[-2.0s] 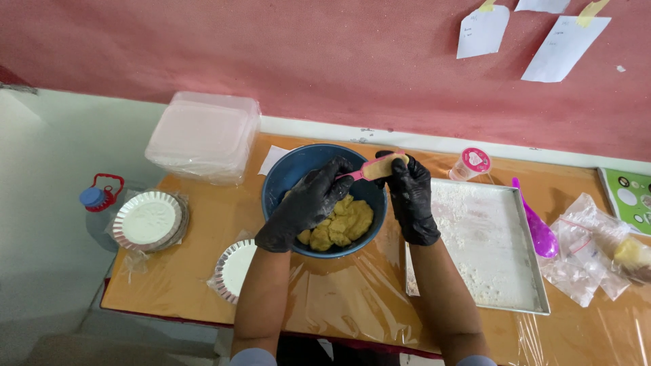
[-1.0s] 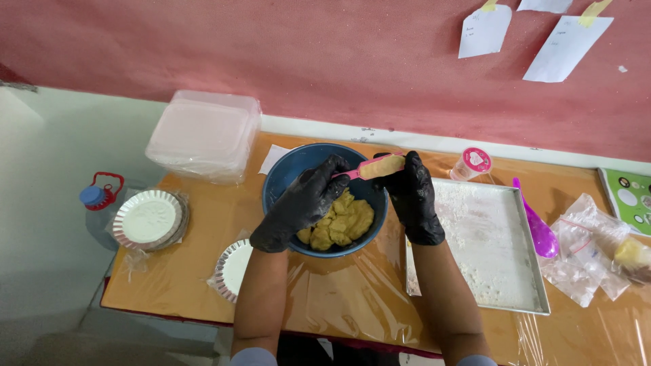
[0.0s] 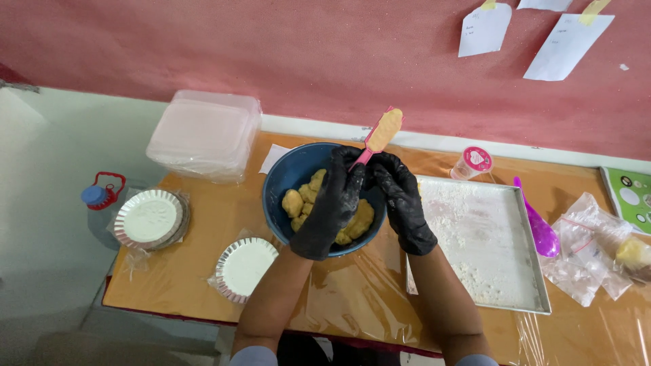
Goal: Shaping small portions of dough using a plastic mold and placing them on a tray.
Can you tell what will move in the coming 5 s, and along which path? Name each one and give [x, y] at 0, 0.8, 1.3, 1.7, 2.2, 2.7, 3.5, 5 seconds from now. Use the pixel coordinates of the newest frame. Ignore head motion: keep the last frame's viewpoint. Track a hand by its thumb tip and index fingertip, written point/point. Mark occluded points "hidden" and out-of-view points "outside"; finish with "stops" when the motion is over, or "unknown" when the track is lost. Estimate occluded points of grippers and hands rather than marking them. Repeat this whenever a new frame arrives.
pink ridged plastic mold: [376, 140] [355, 159] [347, 163] [348, 163] [349, 162] [347, 162] [346, 164] [337, 166]
small portion of yellow dough: [384, 130] [349, 152] [339, 156] [340, 158] [341, 156] [340, 157] [338, 159] [329, 158]
left hand: [363, 175]/[350, 155] [369, 177]/[322, 115] [364, 174]/[334, 127] [364, 174]/[334, 124] [362, 173]/[333, 125] [360, 178]/[334, 130] [362, 179]/[334, 128] [354, 167]/[327, 131]
right hand: [380, 184]/[384, 153] [369, 187]/[373, 158] [368, 192]/[362, 168] [368, 192]/[360, 172] [370, 192]/[363, 170] [370, 193]/[364, 169] [368, 193]/[362, 169] [362, 193]/[355, 172]

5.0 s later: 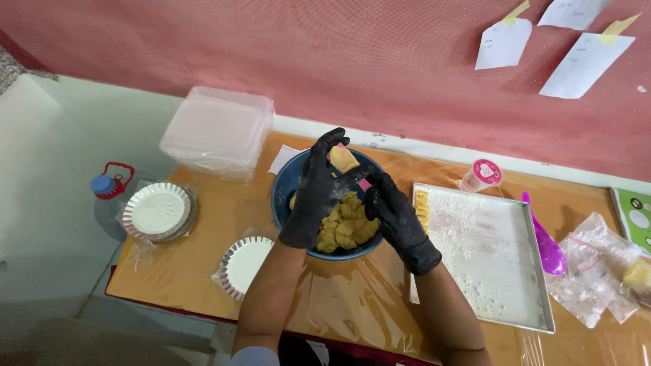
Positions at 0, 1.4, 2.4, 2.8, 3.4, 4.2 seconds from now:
pink ridged plastic mold: [350, 167] [352, 171] [350, 172] [356, 189] [354, 192] [353, 185]
small portion of yellow dough: [343, 159] [340, 155] [366, 166] [373, 187] [374, 186] [376, 175]
left hand: [367, 169]/[343, 131] [338, 148]/[323, 125] [339, 175]/[336, 165] [345, 189]/[344, 179] [341, 191]/[342, 180] [335, 185]/[336, 174]
right hand: [373, 195]/[367, 174] [369, 196]/[364, 175] [376, 179]/[385, 155] [358, 192]/[362, 169] [361, 194]/[363, 180] [373, 183]/[378, 171]

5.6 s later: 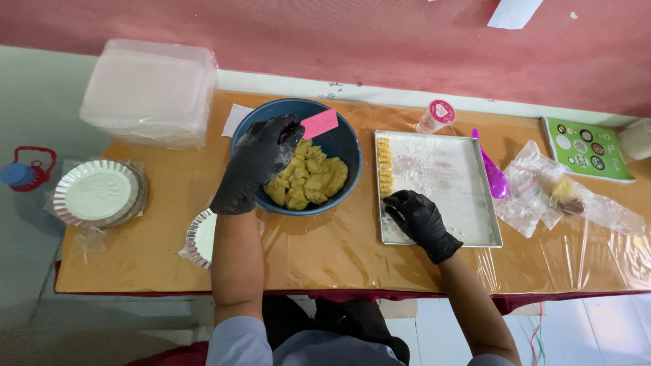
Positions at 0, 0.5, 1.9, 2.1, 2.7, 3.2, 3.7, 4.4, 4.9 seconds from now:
pink ridged plastic mold: [316, 125] [314, 125] [289, 108] [289, 108] [295, 104] [331, 116] [341, 112] [346, 109] [348, 108]
small portion of yellow dough: hidden hidden hidden hidden [308, 141] [345, 119] stops
left hand: [302, 130]/[295, 120] [300, 131]/[293, 121] [282, 118]/[273, 103] [282, 119]/[273, 103] [288, 120]/[278, 98] [320, 134]/[314, 111] [335, 127]/[327, 115] [340, 117]/[334, 112] [344, 125]/[335, 118]
right hand: [388, 206]/[386, 201] [388, 209]/[385, 205] [307, 170]/[298, 157] [300, 176]/[295, 163] [302, 151]/[303, 135] [341, 126]/[354, 108] [345, 117]/[338, 104] [350, 123]/[364, 93] [350, 121]/[366, 99]

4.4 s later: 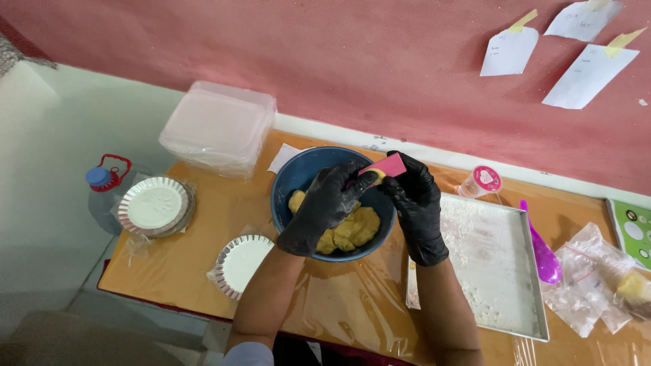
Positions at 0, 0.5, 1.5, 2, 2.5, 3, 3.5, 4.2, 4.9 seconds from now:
pink ridged plastic mold: [381, 168] [384, 166] [389, 165] [391, 163] [391, 165] [388, 165] [390, 170] [391, 169] [394, 176]
left hand: [374, 175]/[370, 169] [378, 182]/[370, 175] [378, 182]/[373, 168] [378, 182]/[374, 169] [388, 184]/[385, 179] [387, 179]/[374, 190] [386, 184]/[375, 195] [387, 183]/[375, 197] [375, 186]/[381, 204]
right hand: [384, 181]/[402, 154] [385, 178]/[404, 160] [392, 170]/[407, 152] [397, 168]/[411, 151] [396, 167]/[411, 152] [396, 173]/[412, 153] [393, 178]/[414, 149] [396, 172]/[413, 146] [389, 187]/[412, 148]

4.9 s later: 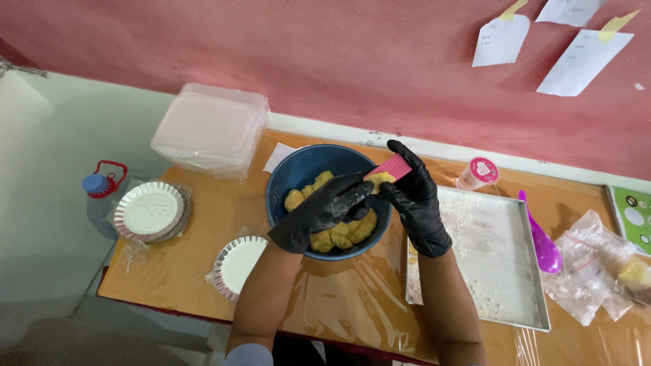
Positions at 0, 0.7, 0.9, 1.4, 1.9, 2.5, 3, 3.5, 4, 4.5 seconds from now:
small portion of yellow dough: [379, 181] [386, 186] [389, 186] [384, 184] [391, 176] [393, 174] [386, 180] stops
left hand: [368, 183]/[374, 201] [385, 204]/[385, 183] [380, 205]/[385, 189] [375, 191]/[378, 186] [373, 192]/[374, 179] [379, 204]/[380, 185] [374, 204]/[375, 187] [381, 191]/[381, 181] [379, 185]/[380, 186] [374, 183]/[378, 192]
right hand: [382, 183]/[404, 143] [393, 174]/[402, 170] [398, 170]/[401, 172] [389, 172]/[391, 172] [377, 177]/[386, 164] [379, 171]/[394, 145] [386, 165]/[396, 149] [389, 162]/[391, 158] [390, 157]/[387, 156] [397, 153]/[389, 158]

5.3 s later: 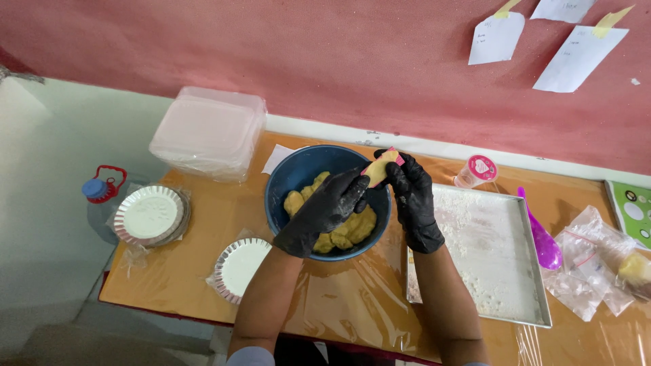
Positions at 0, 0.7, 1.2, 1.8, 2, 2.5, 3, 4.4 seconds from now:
pink ridged plastic mold: [379, 169] [382, 171] [370, 147] [357, 151] [356, 152] [357, 164] [348, 158] [346, 165]
small portion of yellow dough: [379, 168] [381, 171] [372, 142] [355, 146] [354, 148] [354, 163] [344, 158] [343, 162]
left hand: [365, 180]/[369, 187] [369, 182]/[375, 184] [367, 158]/[369, 144] [358, 158]/[354, 162] [364, 159]/[357, 154] [371, 164]/[351, 177] [358, 162]/[349, 130] [350, 162]/[343, 140]
right hand: [387, 161]/[388, 150] [390, 160]/[389, 152] [360, 181]/[366, 165] [354, 181]/[355, 172] [360, 182]/[358, 171] [351, 186]/[363, 163] [358, 174]/[357, 176] [353, 176]/[346, 175]

